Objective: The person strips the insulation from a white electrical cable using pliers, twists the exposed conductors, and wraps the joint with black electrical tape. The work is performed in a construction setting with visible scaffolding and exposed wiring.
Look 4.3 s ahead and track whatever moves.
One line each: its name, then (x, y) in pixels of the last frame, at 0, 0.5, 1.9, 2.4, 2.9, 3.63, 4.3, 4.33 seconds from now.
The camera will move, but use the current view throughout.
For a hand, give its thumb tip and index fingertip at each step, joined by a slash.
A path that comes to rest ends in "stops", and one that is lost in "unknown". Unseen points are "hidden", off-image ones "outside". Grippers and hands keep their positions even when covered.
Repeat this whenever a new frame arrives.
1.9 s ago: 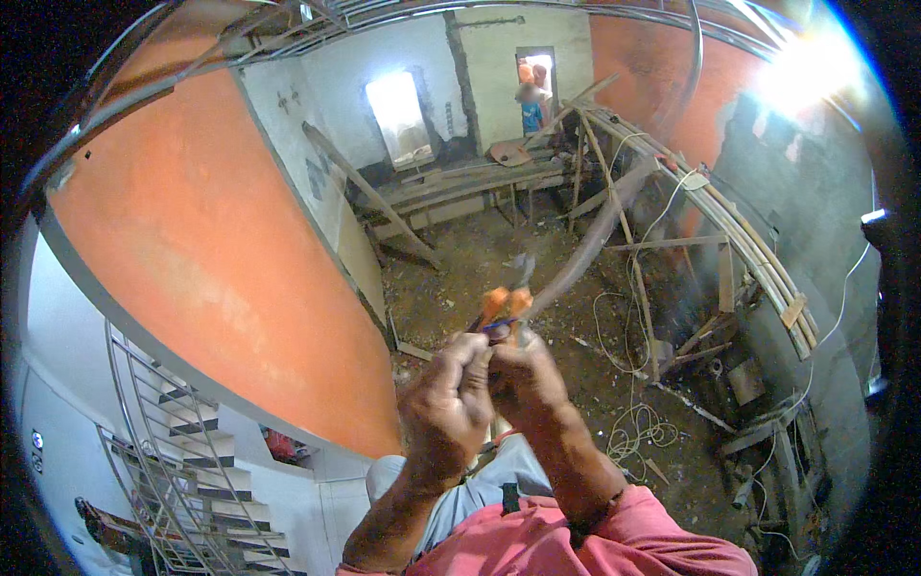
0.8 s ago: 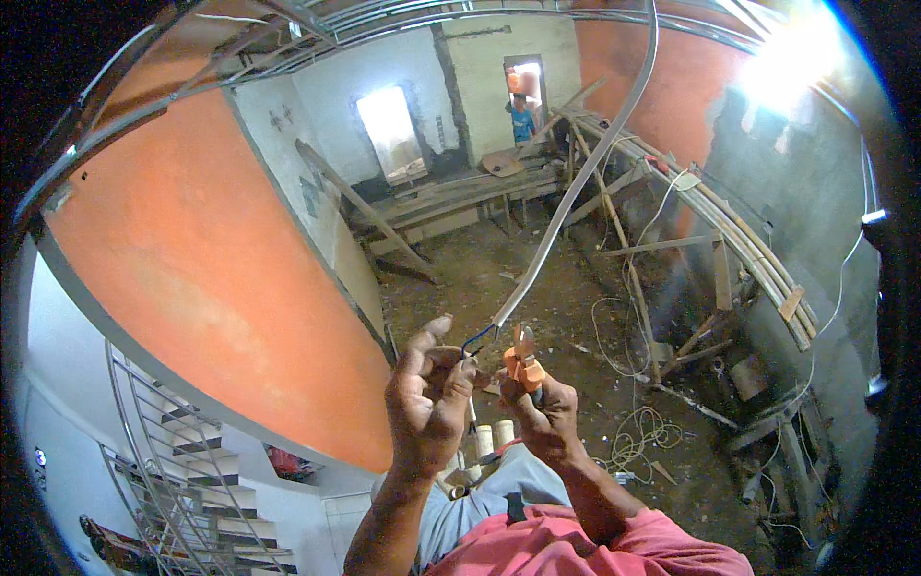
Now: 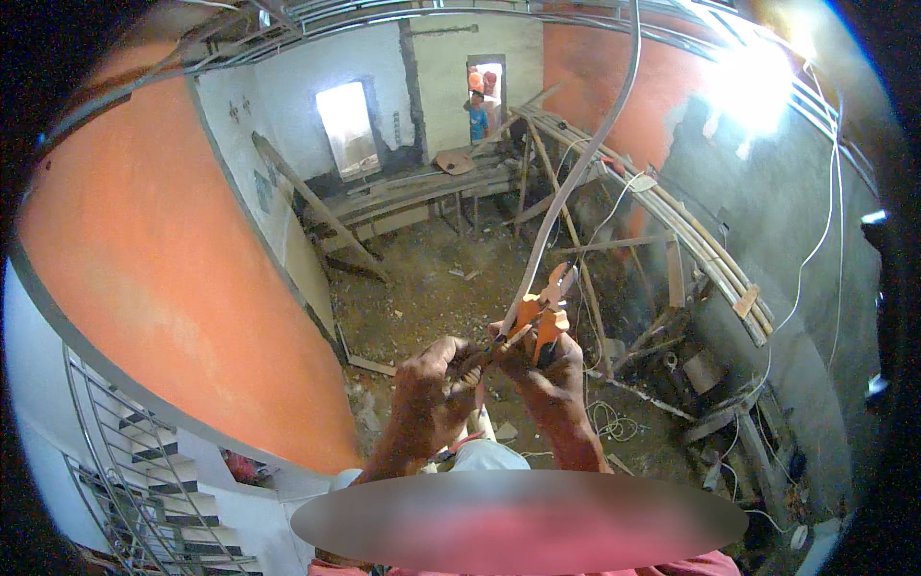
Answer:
orange-handled cutting pliers: (544, 312) (545, 308) (564, 278) (569, 281) (567, 319) (546, 343) stops
white electrical cable: (583, 163) (541, 143) (584, 157) (589, 155) (583, 147) (590, 154) (580, 156) (580, 155)
left hand: (478, 369)/(470, 353) (414, 318)/(413, 319) (486, 385)/(485, 357) (479, 390)/(474, 357) (464, 349)/(457, 329) (470, 357)/(469, 348) stops
right hand: (500, 354)/(506, 344) (504, 340)/(506, 331) (516, 299)/(522, 293) (522, 304)/(522, 292) (556, 354)/(583, 335) (554, 375)/(576, 354) (558, 371)/(574, 348) (559, 371)/(575, 347)

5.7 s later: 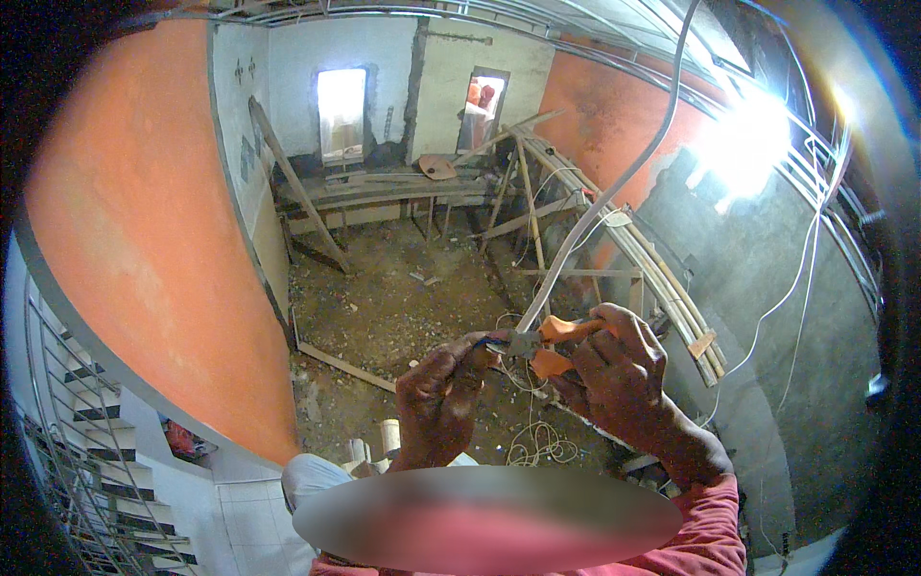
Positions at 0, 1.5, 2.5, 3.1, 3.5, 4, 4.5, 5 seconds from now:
orange-handled cutting pliers: (551, 344) (554, 341) (557, 341) (559, 341) (576, 328) (559, 322) (551, 332) (549, 334)
right hand: (556, 370)/(574, 350) (559, 371)/(564, 333) (561, 375)/(565, 333) (557, 377)/(565, 336) (570, 361)/(584, 330) (567, 357)/(587, 314) (558, 361)/(576, 331) (561, 359)/(571, 328)

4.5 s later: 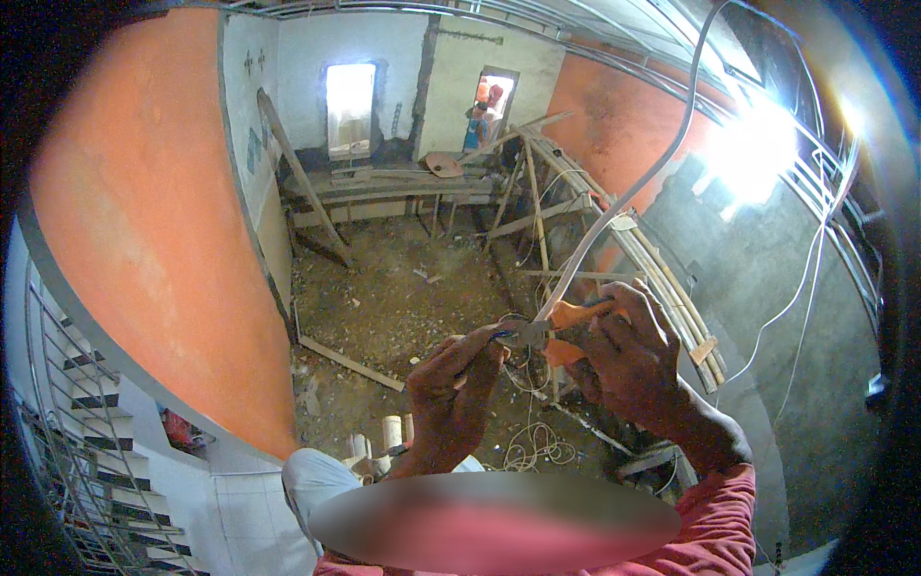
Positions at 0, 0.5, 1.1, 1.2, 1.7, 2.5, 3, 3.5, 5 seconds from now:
white electrical cable: (642, 183) (637, 186) (644, 183) (641, 185) (628, 187) (629, 193) (642, 195) (636, 196) (623, 190)
left hand: (493, 351)/(498, 331) (499, 351)/(502, 336) (498, 354)/(499, 342) (497, 356)/(499, 346) (493, 356)/(486, 339) (497, 363)/(497, 350) (499, 369)/(503, 357) (501, 371)/(503, 357) (488, 362)/(484, 343)
right hand: (569, 362)/(588, 332) (571, 361)/(583, 330) (573, 362)/(573, 332) (574, 362)/(574, 333) (564, 371)/(587, 331) (570, 370)/(581, 335) (581, 356)/(590, 324) (603, 348)/(609, 323) (568, 371)/(586, 346)

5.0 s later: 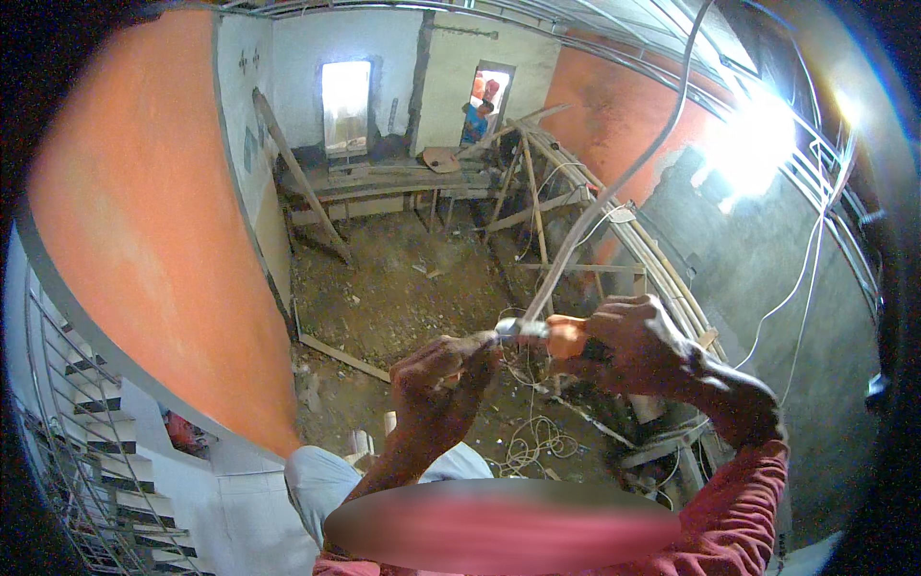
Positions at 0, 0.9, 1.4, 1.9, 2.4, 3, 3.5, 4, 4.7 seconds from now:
orange-handled cutting pliers: (564, 337) (537, 322) (478, 363) (483, 360) (488, 356) (482, 360) (476, 368) (499, 373) (500, 381)
white electrical cable: (622, 179) (596, 183) (587, 183) (582, 188) (589, 190) (579, 186) (579, 184) (593, 187) (611, 190)
left hand: (490, 353)/(486, 334) (460, 336)/(456, 328) (464, 326)/(465, 327) (463, 328)/(462, 327) (466, 329)/(467, 330) (457, 326)/(456, 327) (443, 329)/(445, 315) stops
right hand: (570, 361)/(588, 335) (517, 347)/(501, 345) (458, 382)/(471, 372) (466, 372)/(483, 364) (473, 368)/(491, 363) (469, 369)/(490, 378) (466, 384)/(472, 394) (486, 392)/(481, 395) (510, 383)/(501, 413)

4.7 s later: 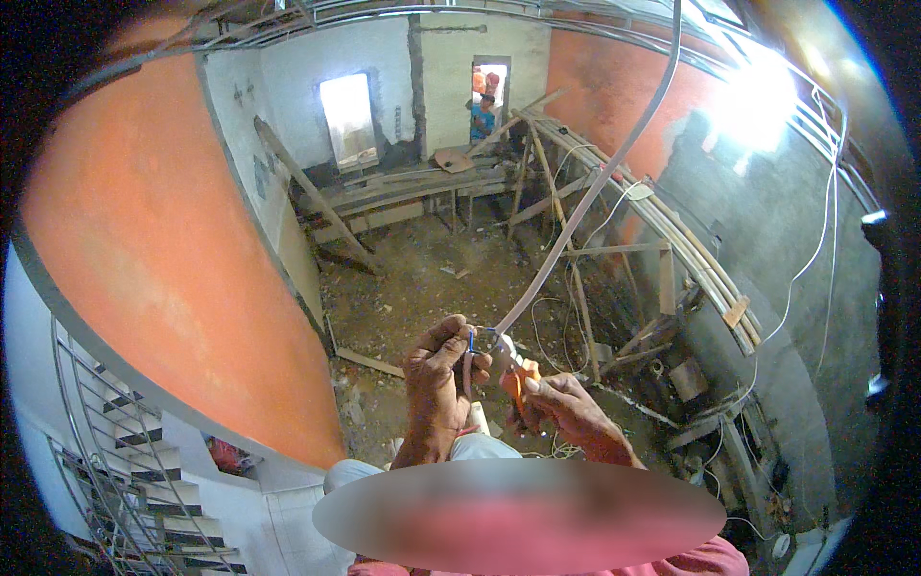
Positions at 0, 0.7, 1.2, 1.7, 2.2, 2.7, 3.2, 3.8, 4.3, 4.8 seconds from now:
orange-handled cutting pliers: (518, 377) (511, 380) (508, 380) (512, 383) (522, 367) (495, 350) hidden hidden hidden hidden
white electrical cable: (607, 170) (619, 179) (619, 182) (616, 187) (577, 261) (481, 250) (438, 261) (511, 223) (525, 153) (602, 152)
red-handled long-nose pliers: (456, 435) (456, 435) (456, 435) (456, 435) (456, 435) (456, 435) (456, 435) (448, 425) (440, 417) (502, 466)
left hand: (458, 330)/(458, 319) (466, 333)/(468, 321) (464, 333)/(466, 320) (466, 339)/(463, 326) (472, 325)/(467, 316) (395, 288)/(402, 299) (410, 324)/(362, 283) (367, 306)/(377, 300) (367, 292)/(388, 309) (409, 307)/(425, 320)
right hand: (527, 379)/(523, 408) (524, 384)/(521, 417) (521, 382)/(516, 418) (523, 377)/(533, 419) (520, 387)/(534, 403) (497, 360)/(503, 360) (409, 487)/(400, 479) (439, 451)/(439, 447) (441, 426)/(448, 420) (495, 475)/(503, 484)

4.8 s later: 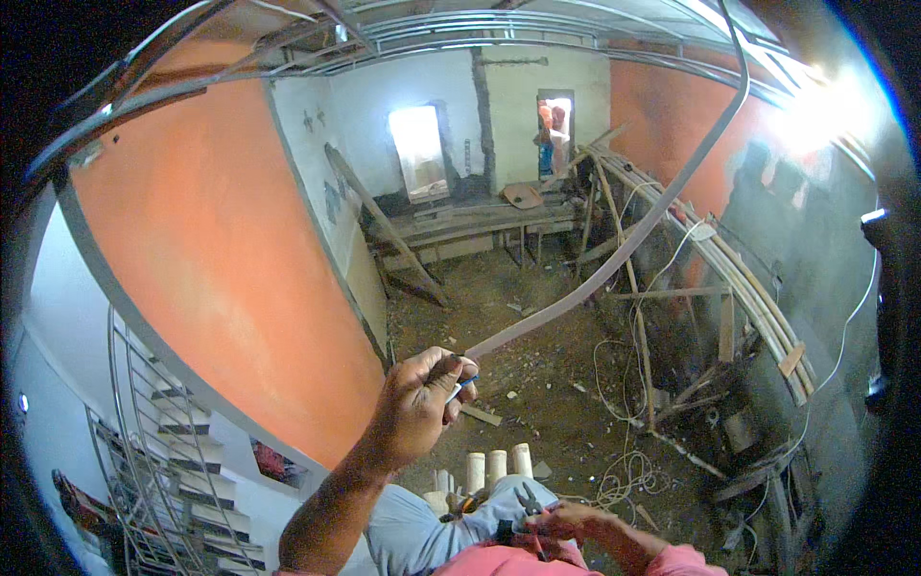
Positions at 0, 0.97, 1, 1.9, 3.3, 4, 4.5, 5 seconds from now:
white electrical cable: (658, 210) (675, 245) (673, 246) (672, 262) (630, 166) (642, 149) (613, 129) (612, 141)
red-handled long-nose pliers: (535, 514) (515, 447) (514, 448) (534, 441) (644, 401) (630, 400) (633, 393) (619, 394)
left hand: (459, 362)/(474, 373) (469, 383)/(474, 416) (468, 381)/(475, 415) (480, 415)/(477, 431) (554, 342)/(540, 347) (541, 342)/(541, 344) (523, 323)/(524, 326) (520, 334)/(527, 340)
right hand: (528, 521)/(535, 531) (557, 437)/(549, 398) (557, 437)/(549, 398) (563, 432)/(571, 422) (648, 401)/(661, 394) (619, 428)/(630, 391) (623, 405)/(645, 385) (620, 403)/(649, 390)

